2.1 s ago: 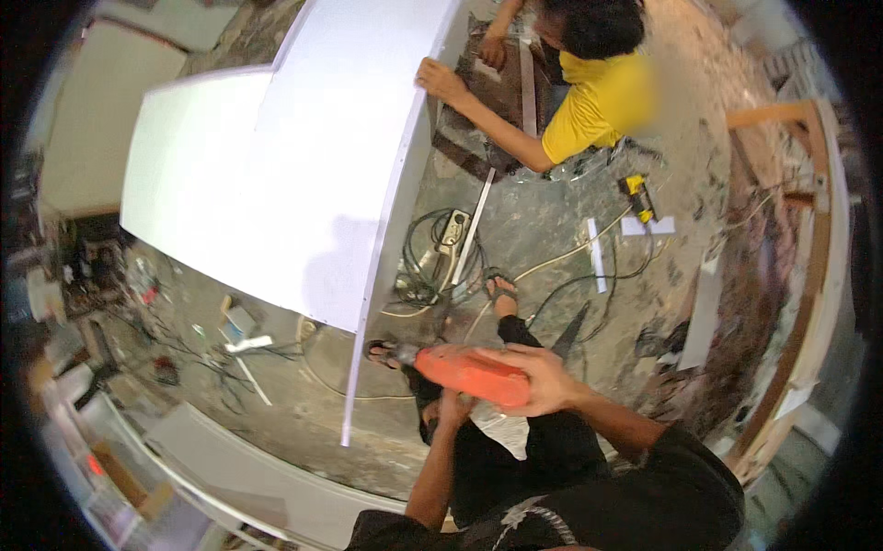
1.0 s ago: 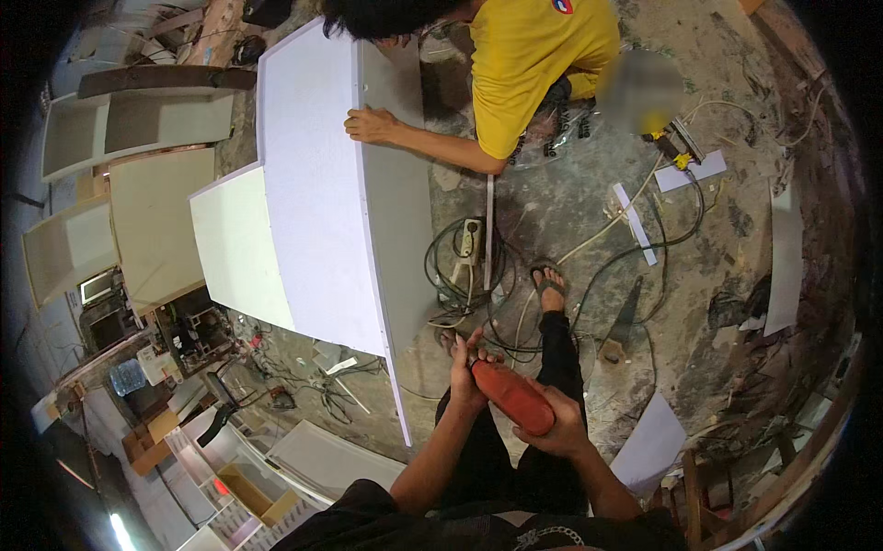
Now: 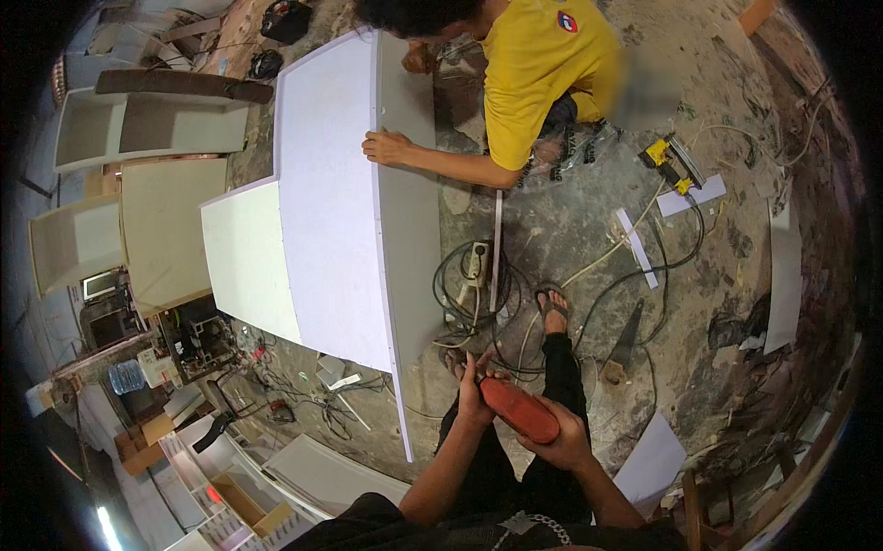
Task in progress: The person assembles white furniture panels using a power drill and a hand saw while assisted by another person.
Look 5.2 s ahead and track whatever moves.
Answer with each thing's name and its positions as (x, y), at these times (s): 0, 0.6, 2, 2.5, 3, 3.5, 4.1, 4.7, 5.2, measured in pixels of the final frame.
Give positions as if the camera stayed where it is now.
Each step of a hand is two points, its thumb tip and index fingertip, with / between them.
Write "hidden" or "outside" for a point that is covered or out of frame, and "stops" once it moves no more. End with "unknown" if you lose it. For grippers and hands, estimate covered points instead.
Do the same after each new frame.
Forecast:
red power drill: (517, 409) (513, 413) (512, 412) (509, 411) (509, 410) (508, 408) (502, 408) stops
left hand: (465, 354)/(490, 353) (459, 358)/(484, 360) (458, 360)/(483, 360) (458, 361)/(481, 361) (459, 361)/(482, 359) (457, 360)/(480, 358) (453, 363)/(474, 361) stops
right hand: (517, 440)/(540, 396) (514, 443)/(534, 400) (513, 444)/(533, 401) (511, 443)/(530, 400) (510, 442)/(530, 400) (511, 440)/(529, 397) (503, 440)/(518, 396) stops

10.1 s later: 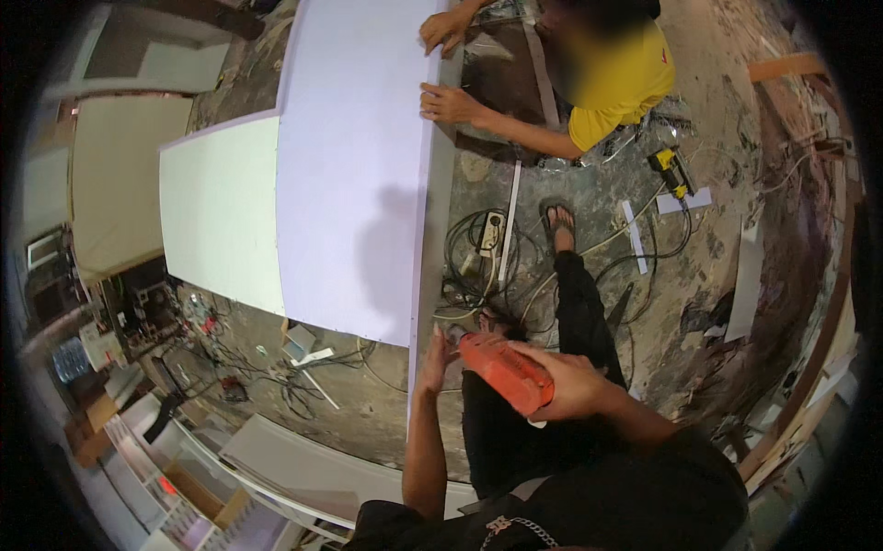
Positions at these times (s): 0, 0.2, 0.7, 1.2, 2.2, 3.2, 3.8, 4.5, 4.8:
red power drill: (502, 369) (555, 318) (625, 276) (618, 273) (566, 214) (556, 198) stops
small white plastic cap: hidden hidden hidden hidden hidden hidden hidden (466, 135) (475, 159)
left hand: (433, 329)/(461, 329) (435, 272)/(440, 275) (440, 221)/(400, 206) (451, 211)/(407, 207) (472, 186)/(447, 164) (430, 166)/(405, 151) (445, 153)/(406, 156) (427, 162)/(397, 154) (426, 156)/(392, 150)
right hand: (526, 422)/(515, 344) (575, 369)/(569, 302) (636, 315)/(629, 261) (625, 309)/(622, 258) (590, 249)/(574, 198) (570, 214)/(563, 184) (486, 81)/(491, 75) (470, 133)/(465, 132) (479, 157)/(471, 154)

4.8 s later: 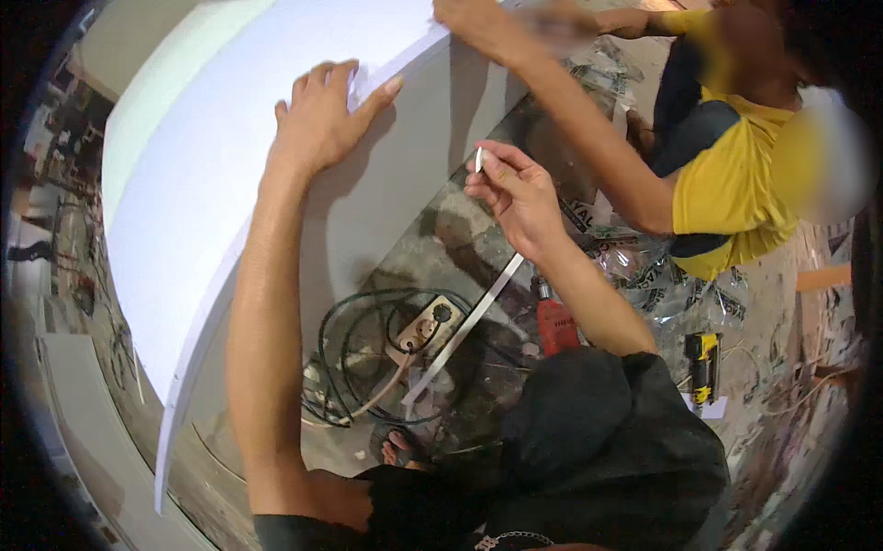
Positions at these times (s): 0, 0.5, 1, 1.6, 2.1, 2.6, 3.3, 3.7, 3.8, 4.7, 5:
small white plastic cap: (479, 160) (540, 184) (545, 188) (557, 188) (541, 224) (489, 235) (496, 263) (493, 273) stops
right hand: (490, 157)/(478, 149) (548, 190)/(534, 169) (561, 187)/(544, 168) (581, 186)/(550, 170) (564, 216)/(543, 213) (501, 229)/(494, 229) (496, 263)/(497, 259) (494, 273)/(495, 269) stops

